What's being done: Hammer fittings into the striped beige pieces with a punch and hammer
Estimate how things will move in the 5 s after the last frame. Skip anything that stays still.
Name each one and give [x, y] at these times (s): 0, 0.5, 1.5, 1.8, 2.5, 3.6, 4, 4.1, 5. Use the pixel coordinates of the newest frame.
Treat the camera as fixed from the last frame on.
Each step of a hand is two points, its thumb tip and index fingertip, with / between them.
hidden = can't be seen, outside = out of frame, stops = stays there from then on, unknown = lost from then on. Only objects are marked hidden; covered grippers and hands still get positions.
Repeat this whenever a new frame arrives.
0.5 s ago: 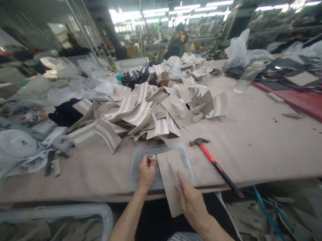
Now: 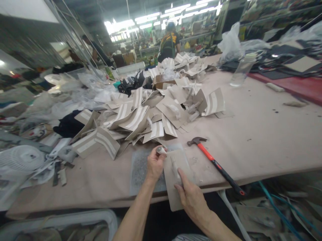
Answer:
red-handled claw hammer: [212, 161] [212, 159] [212, 131] [200, 163] [211, 164] [211, 164] [211, 164] [211, 164] [207, 152]
metal punch: [160, 151] [168, 152] [172, 154] [172, 157] [171, 154] [166, 152] [168, 152] [167, 152] [171, 155]
striped beige piece with handle: [178, 178] [180, 180] [180, 180] [180, 180] [181, 180] [182, 185] [179, 180] stops
left hand: [165, 153]/[163, 148] [171, 153]/[170, 151] [174, 158]/[175, 155] [174, 158]/[176, 154] [176, 157]/[174, 153] [171, 154]/[169, 151] [172, 153]/[171, 151] [171, 153]/[170, 151] [173, 158]/[175, 155]
right hand: [179, 184]/[178, 170] [207, 164]/[210, 158] [214, 146]/[218, 151] [202, 166]/[206, 171] [185, 184]/[177, 182] [182, 174]/[181, 163] [177, 175]/[175, 164] [178, 174]/[177, 164] [202, 158]/[206, 165]

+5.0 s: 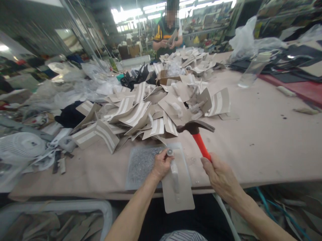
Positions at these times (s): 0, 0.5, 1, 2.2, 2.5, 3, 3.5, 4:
red-handled claw hammer: [206, 155] [205, 158] [205, 160] [212, 163] stops
metal punch: [170, 154] [170, 154] [170, 155] [155, 158] [155, 158] [159, 156] [163, 155] [163, 151]
striped beige piece with handle: [155, 128] [155, 128] [155, 128] [155, 128] [152, 128] [168, 168] [174, 180] [174, 180]
left hand: [171, 157]/[173, 155] [172, 157]/[173, 155] [172, 158]/[173, 155] [159, 159]/[159, 158] [159, 161]/[159, 159] unknown

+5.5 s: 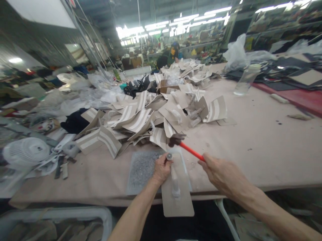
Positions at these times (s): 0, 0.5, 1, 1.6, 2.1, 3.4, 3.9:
red-handled claw hammer: [199, 157] [198, 160] [209, 167] [209, 167] [209, 167] [203, 151] [203, 166]
metal punch: [169, 157] [170, 155] [169, 156] [159, 154] [168, 154] [173, 158] [173, 158]
striped beige piece with handle: [176, 184] [176, 184] [176, 183] [183, 183] [179, 186] stops
left hand: [171, 159]/[173, 157] [171, 160]/[173, 156] [173, 160]/[172, 156] [164, 156]/[162, 153] [172, 157]/[172, 154] [175, 162]/[176, 161] [174, 162]/[177, 159]
right hand: [200, 159]/[205, 164] [199, 167]/[203, 170] [185, 178]/[173, 170] [184, 171]/[186, 167] [171, 178]/[175, 167] [207, 160]/[212, 165] [205, 172]/[208, 175]

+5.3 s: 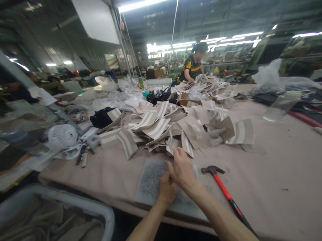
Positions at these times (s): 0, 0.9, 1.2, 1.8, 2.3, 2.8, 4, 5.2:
red-handled claw hammer: [227, 195] [227, 195] [227, 195] [228, 198] [225, 181] [279, 163] [234, 196] [230, 192]
metal punch: hidden [169, 167] [179, 166] [179, 167] [182, 170] [182, 171] [169, 151] [184, 171]
striped beige piece with handle: [173, 145] [191, 203] [186, 202] [186, 202] [186, 202] [186, 202] [191, 190] [191, 209]
left hand: [177, 176]/[177, 173] [175, 170]/[173, 168] [184, 170]/[181, 165] [183, 170]/[182, 168] [184, 175]/[186, 172] [184, 175]/[186, 172] [176, 156]/[173, 153] [188, 175]/[188, 174]
right hand: [166, 164]/[169, 153] [197, 228]/[195, 235] [185, 239]/outside [231, 206]/[234, 207] [219, 187]/[223, 198] [240, 176]/[240, 183] [201, 193]/[198, 189] [227, 196]/[232, 196]

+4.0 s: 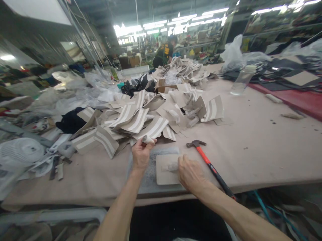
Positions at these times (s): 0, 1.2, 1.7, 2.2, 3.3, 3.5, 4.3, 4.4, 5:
red-handled claw hammer: [209, 164] [207, 162] [202, 149] [235, 130] [205, 164] stops
metal punch: [148, 140] [167, 155] [169, 157] [170, 157] [151, 158] [151, 159] [149, 163] [149, 163] [152, 155]
striped beige piece with handle: [175, 169] [177, 185] [177, 185] [177, 185] [178, 185] [161, 160] hidden hidden hidden
striped beige piece with handle: [152, 128] [152, 128] [152, 128] [152, 128] [152, 128] [152, 128] [150, 131] [148, 129] [172, 183]
left hand: [155, 142]/[153, 140] [171, 157]/[171, 156] [171, 160]/[173, 159] [172, 161]/[173, 161] [156, 159]/[156, 157] unknown
right hand: [183, 169]/[180, 167] [206, 165]/[210, 164] [198, 155]/[202, 162] [212, 146]/[215, 151] [180, 169]/[178, 163] [173, 159]/[168, 155] [153, 126]/[151, 130] [153, 126]/[153, 130] [182, 180]/[171, 172]

